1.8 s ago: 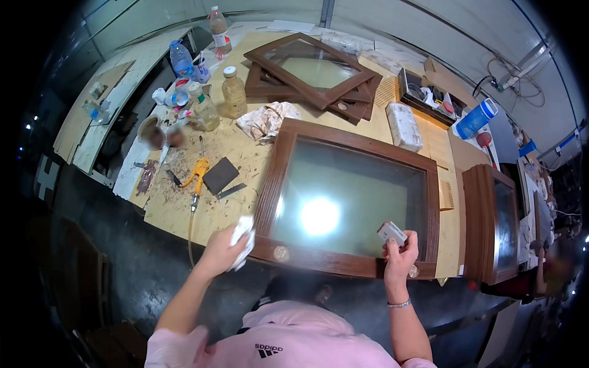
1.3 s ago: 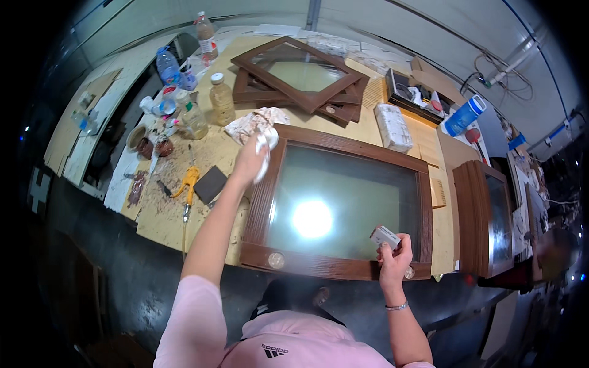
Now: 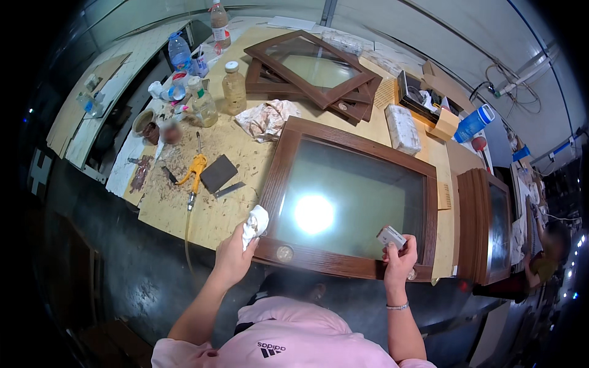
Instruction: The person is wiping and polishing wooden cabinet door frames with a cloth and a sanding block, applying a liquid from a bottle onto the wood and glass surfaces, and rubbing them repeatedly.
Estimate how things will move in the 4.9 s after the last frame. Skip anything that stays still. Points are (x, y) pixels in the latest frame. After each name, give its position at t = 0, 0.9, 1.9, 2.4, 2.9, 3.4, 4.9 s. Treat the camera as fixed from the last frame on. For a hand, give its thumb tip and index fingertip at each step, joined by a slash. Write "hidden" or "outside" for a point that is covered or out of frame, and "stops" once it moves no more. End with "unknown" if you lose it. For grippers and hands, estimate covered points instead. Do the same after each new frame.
white wiping cloth: (255, 224) (360, 131) (374, 135) (370, 134) (369, 135) (373, 122) (467, 161)
light gray sanding block: (391, 238) (392, 240) (434, 161) (433, 164) (433, 167) (434, 207) (428, 231)
dark sanding sponge: (218, 173) (218, 173) (218, 173) (218, 173) (218, 173) (218, 173) (449, 169)
wood-framed glass cabinet door: (352, 199) (352, 199) (352, 199) (352, 199) (352, 199) (352, 199) (377, 200)
left hand: (256, 235)/(250, 219) (315, 142)/(323, 126) (299, 152)/(314, 136) (297, 152)/(311, 135) (298, 155)/(311, 136) (314, 158)/(321, 136) (433, 170)/(432, 162)
right hand: (391, 240)/(396, 239) (390, 244)/(396, 236) (430, 165)/(432, 159) (429, 169)/(433, 162) (429, 170)/(432, 164) (433, 206)/(435, 199) (422, 230)/(427, 224)

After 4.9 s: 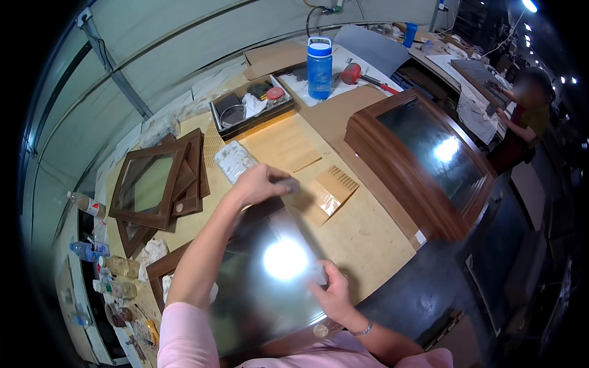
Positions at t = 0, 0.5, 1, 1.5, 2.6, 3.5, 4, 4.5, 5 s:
white wiping cloth: (175, 289) (175, 289) (175, 289) (184, 288) (215, 290) (248, 207) stops
light gray sanding block: (317, 274) (314, 273) (329, 229) (292, 175) (312, 234) (321, 282) stops
dark sanding sponge: (287, 186) (295, 194) (162, 237) (159, 324) stops
left hand: (286, 190)/(284, 176) (293, 203)/(293, 187) (164, 250)/(156, 233) (188, 285)/(176, 265) (230, 304)/(227, 281) (256, 203)/(253, 201) stops
right hand: (307, 280)/(311, 267) (306, 280)/(310, 267) (322, 236)/(324, 221) (288, 181)/(290, 172) (305, 244)/(303, 228) (314, 291)/(316, 280) stops

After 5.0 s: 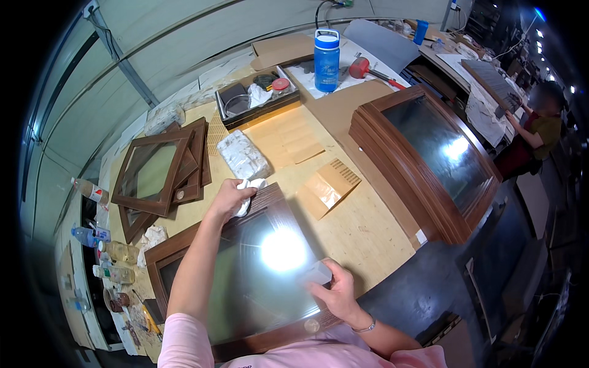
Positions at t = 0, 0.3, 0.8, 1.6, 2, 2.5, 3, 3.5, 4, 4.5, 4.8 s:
white wiping cloth: (247, 193) (298, 253) (281, 189) (172, 280) (172, 280) (171, 280) (170, 280) (208, 306) (263, 338) (261, 336) (263, 242)
light gray sanding block: (316, 274) (331, 271) (356, 231) (286, 173) (304, 193) (343, 277) (363, 309) (316, 286) (318, 282) (317, 288) (323, 306)
left hand: (255, 191)/(254, 189) (298, 274)/(314, 262) (284, 180)/(279, 174) (173, 288)/(165, 276) (176, 288)/(167, 277) (173, 287)/(165, 276) (170, 284)/(163, 273) (203, 308)/(200, 288) (262, 341)/(271, 329) (251, 332)/(257, 317) (259, 247)/(254, 221)
right hand: (307, 283)/(310, 273) (329, 279)/(331, 263) (352, 234)/(354, 223) (284, 183)/(284, 170) (302, 204)/(299, 191) (342, 287)/(335, 276) (358, 316)/(359, 305) (308, 292)/(315, 280) (311, 287)/(319, 279) (309, 295)/(317, 282) (312, 311)/(320, 297)

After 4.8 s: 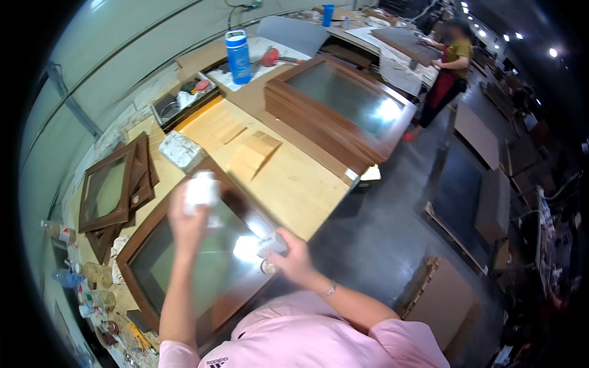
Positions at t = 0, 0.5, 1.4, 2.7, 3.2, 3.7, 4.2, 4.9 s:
white wiping cloth: (202, 192) (225, 170) (197, 185) (191, 178) (192, 177) (192, 177) (207, 182) (226, 280)
light gray sanding block: (271, 246) (270, 247) (271, 246) (270, 248) (268, 247) (268, 246) (272, 243) (329, 225)
left hand: (202, 206)/(193, 183) (240, 174)/(233, 158) (192, 198)/(189, 181) (199, 171)/(195, 171) (199, 173)/(195, 170) (199, 172)/(196, 170) (227, 219)/(238, 209) (211, 284)/(216, 274)
right hand: (263, 252)/(266, 238) (264, 258)/(268, 245) (270, 254)/(272, 243) (270, 258)/(270, 246) (267, 258)/(268, 246) (268, 257)/(269, 245) (276, 250)/(275, 239) (325, 227)/(330, 217)

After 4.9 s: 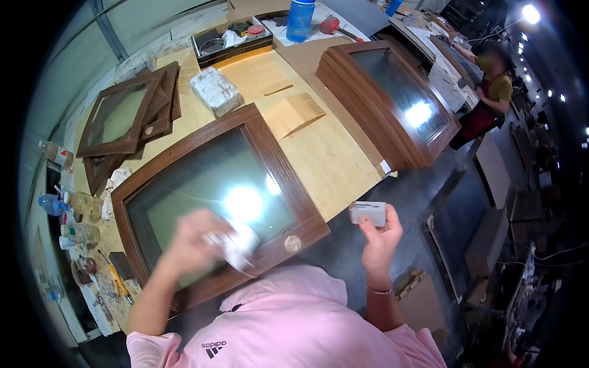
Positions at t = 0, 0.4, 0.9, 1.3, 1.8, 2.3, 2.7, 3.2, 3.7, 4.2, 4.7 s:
white wiping cloth: (237, 245) (183, 208) (183, 207) (183, 236) (182, 233) (211, 278) (199, 299) (245, 233) (203, 223) (144, 266) (269, 232)
light gray sanding block: (368, 213) (312, 258) (262, 294) (161, 292) (106, 281) (101, 274) stops
wood-framed glass cabinet door: (210, 206) (210, 206) (210, 206) (210, 206) (210, 206) (210, 206) (210, 206) (210, 196) (215, 175) (224, 182) (214, 199)
left hand: (218, 246)/(228, 236) (170, 211)/(173, 199) (174, 212)/(176, 198) (225, 306)/(228, 295) (111, 280)/(102, 271) (133, 265)/(126, 252) (198, 290)/(186, 267) (272, 253)/(271, 238) (209, 230)/(200, 219) (146, 285)/(139, 278) (259, 235)/(266, 230)
right hand: (361, 215)/(368, 206) (309, 256)/(318, 248) (263, 290)/(267, 282) (227, 289)/(227, 279) (191, 247)/(173, 216) (224, 296)/(201, 290) (250, 237)/(251, 214) (259, 138)/(278, 131) (257, 134)/(270, 125) (263, 135)/(275, 126) (265, 143)/(281, 136)

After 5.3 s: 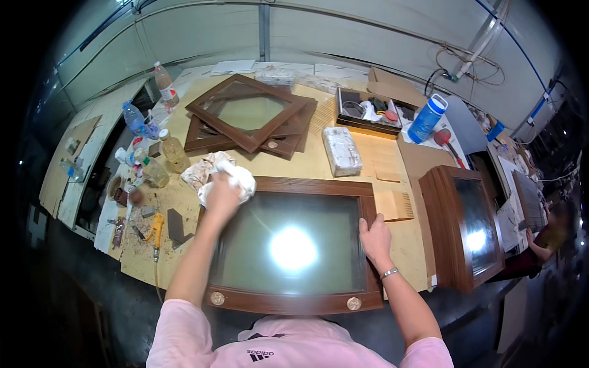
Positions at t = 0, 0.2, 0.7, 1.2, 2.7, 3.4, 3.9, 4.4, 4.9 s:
white wiping cloth: (230, 184) (354, 272) (242, 203) (339, 308) (171, 212) (248, 277) (344, 294) (345, 232) (253, 238)
left hand: (253, 187)/(253, 183) (340, 274)/(350, 270) (247, 211)/(248, 208) (324, 296)/(334, 295) (187, 218)/(192, 210) (248, 257)/(256, 247) (343, 282)/(355, 274) (334, 233)/(340, 223) (229, 235)/(221, 212)
right hand: (366, 221)/(379, 223) (366, 221)/(379, 223) (366, 220)/(378, 223) (366, 218)/(378, 220) (365, 217)/(378, 217) (373, 220)/(388, 218) (376, 215)/(377, 222) (363, 218)/(359, 211) (265, 216)/(275, 230)

